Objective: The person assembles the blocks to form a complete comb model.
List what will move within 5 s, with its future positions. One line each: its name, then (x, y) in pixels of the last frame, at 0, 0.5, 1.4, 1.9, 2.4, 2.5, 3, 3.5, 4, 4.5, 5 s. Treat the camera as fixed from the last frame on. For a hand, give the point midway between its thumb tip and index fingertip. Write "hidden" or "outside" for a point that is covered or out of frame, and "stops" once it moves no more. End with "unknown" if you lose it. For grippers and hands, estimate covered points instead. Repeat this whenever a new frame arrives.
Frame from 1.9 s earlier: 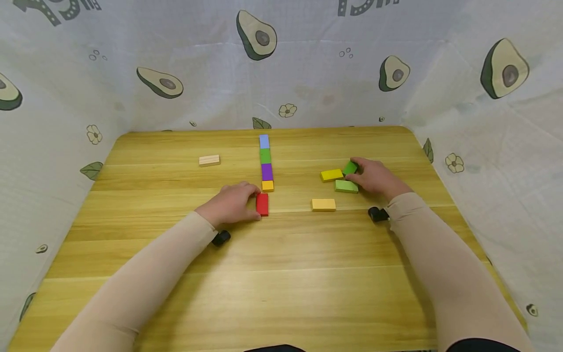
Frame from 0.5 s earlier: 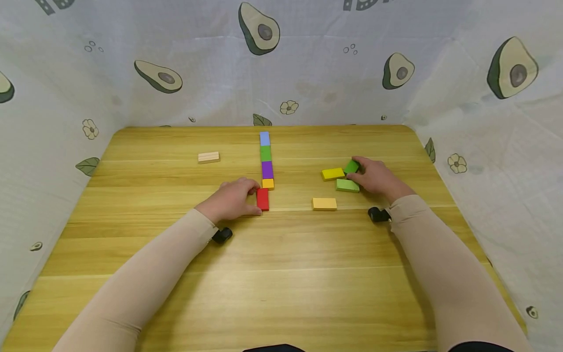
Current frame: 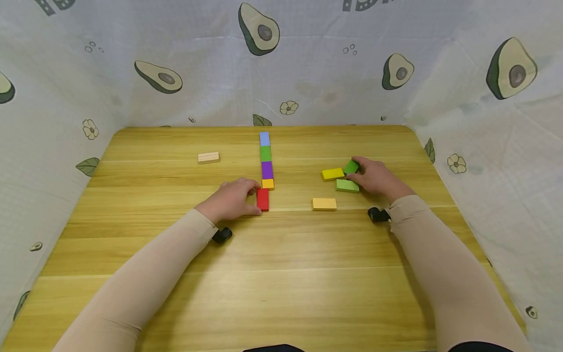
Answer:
left hand: (271, 202) (271, 202) (270, 200) (270, 200) (272, 201) (273, 202) (274, 206) (274, 205) (250, 172) (230, 157) (227, 158)

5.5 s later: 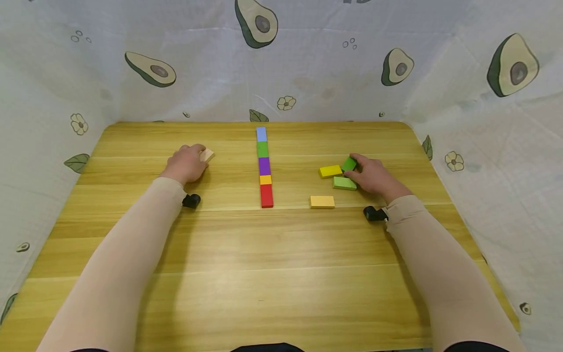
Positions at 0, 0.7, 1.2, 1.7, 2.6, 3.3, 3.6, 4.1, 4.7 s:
natural wood block: (206, 155) (204, 161) (202, 160) (200, 160) (219, 174) (233, 189) (237, 192) stops
left hand: (216, 155) (213, 160) (213, 160) (212, 161) (234, 178) (249, 192) (252, 196) stops

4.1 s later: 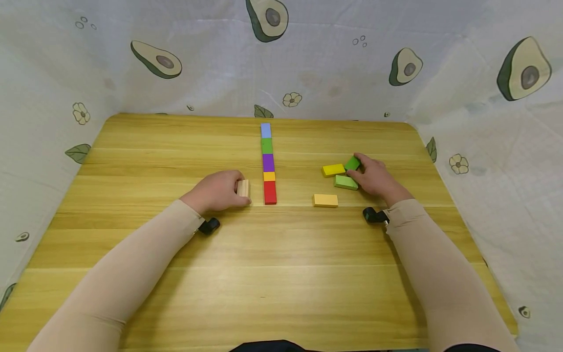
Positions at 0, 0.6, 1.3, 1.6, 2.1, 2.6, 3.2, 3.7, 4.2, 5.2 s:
natural wood block: (244, 189) (246, 190) (247, 191) (248, 193) (248, 196) (253, 216) (268, 224) (271, 216) stops
left hand: (257, 193) (259, 195) (261, 197) (262, 196) (259, 200) (264, 223) (278, 229) (282, 221) (282, 217) (281, 204)

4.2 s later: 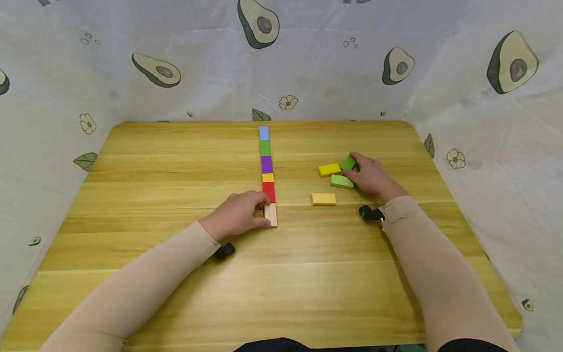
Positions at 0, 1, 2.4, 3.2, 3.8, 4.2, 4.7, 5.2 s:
dark green rectangular block: (348, 163) (350, 167) (307, 139) (283, 134) (280, 132) stops
left hand: (280, 217) (279, 204) stops
right hand: (358, 161) (365, 163) (320, 140) (297, 132) (293, 130) stops

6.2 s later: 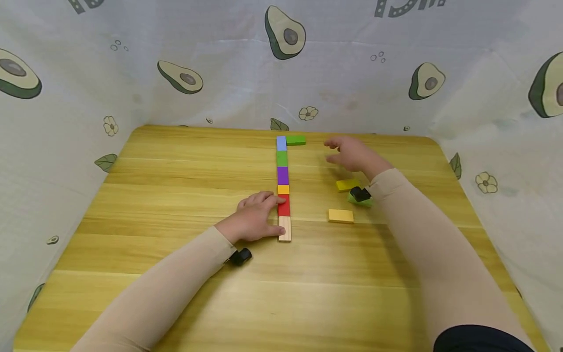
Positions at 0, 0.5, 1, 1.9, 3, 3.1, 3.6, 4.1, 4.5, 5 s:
bright yellow rectangular block: (347, 185) (347, 185) (347, 185) (344, 188) (343, 187) (343, 186) (346, 184) (333, 168) (316, 159) (304, 153)
right hand: (336, 152) (342, 176) (342, 187) (347, 189) (345, 186) (347, 186) (355, 185) (344, 169) (326, 160) (315, 154)

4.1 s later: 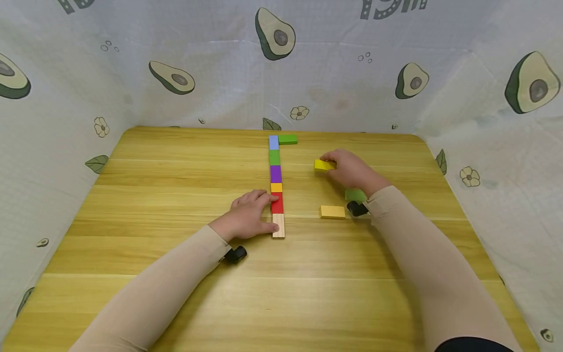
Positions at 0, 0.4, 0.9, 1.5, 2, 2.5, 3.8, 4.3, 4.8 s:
bright yellow rectangular block: (325, 165) (308, 156) (296, 152) (294, 152) stops
right hand: (335, 167) (318, 158) (307, 152) (305, 152) (304, 150) (302, 150) (310, 151) (323, 149) (335, 187)

